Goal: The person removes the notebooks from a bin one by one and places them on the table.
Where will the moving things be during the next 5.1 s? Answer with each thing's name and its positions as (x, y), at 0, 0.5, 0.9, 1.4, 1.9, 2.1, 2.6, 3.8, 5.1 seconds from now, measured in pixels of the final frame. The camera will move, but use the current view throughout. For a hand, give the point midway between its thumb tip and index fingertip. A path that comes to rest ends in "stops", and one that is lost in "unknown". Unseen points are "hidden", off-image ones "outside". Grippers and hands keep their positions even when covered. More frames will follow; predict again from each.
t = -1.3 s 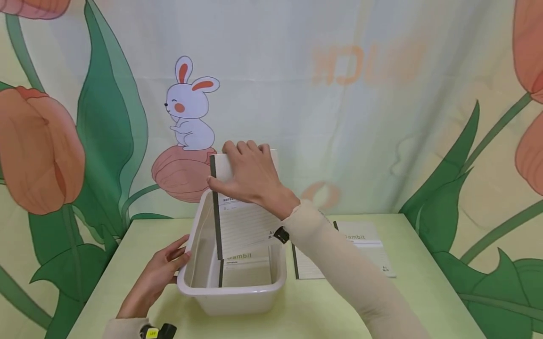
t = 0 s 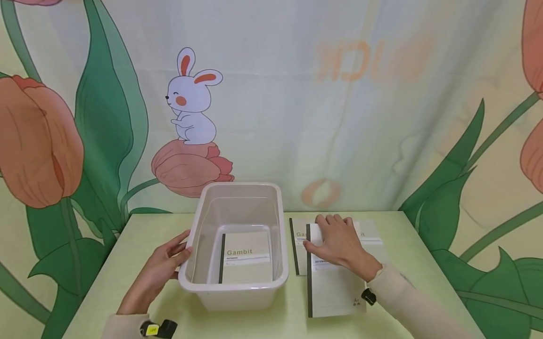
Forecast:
Gambit notebook with dark spine: (335, 268) (333, 290) (331, 301) stops
right hand: (302, 229) (297, 246) (293, 256) (291, 262) (295, 245) (295, 233) (287, 211) (233, 195) (226, 228)

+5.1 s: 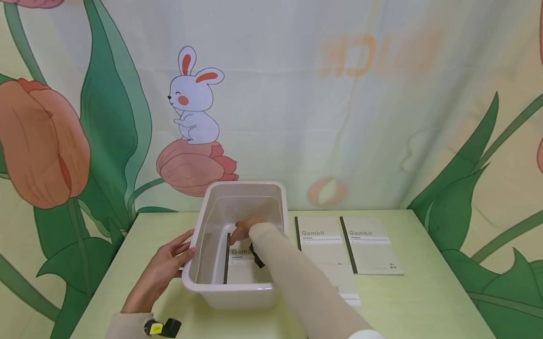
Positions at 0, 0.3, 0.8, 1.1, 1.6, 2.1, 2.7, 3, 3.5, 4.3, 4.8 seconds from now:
Gambit notebook with dark spine: (249, 261) (249, 261) (247, 261) (246, 259) (243, 248) (242, 235) (240, 213) (250, 204) (302, 201) (385, 251) (390, 285)
right hand: (231, 227) (230, 235) (229, 234) (226, 231) (220, 213) (216, 194) (212, 175) (220, 167) (269, 166) (341, 211) (345, 240)

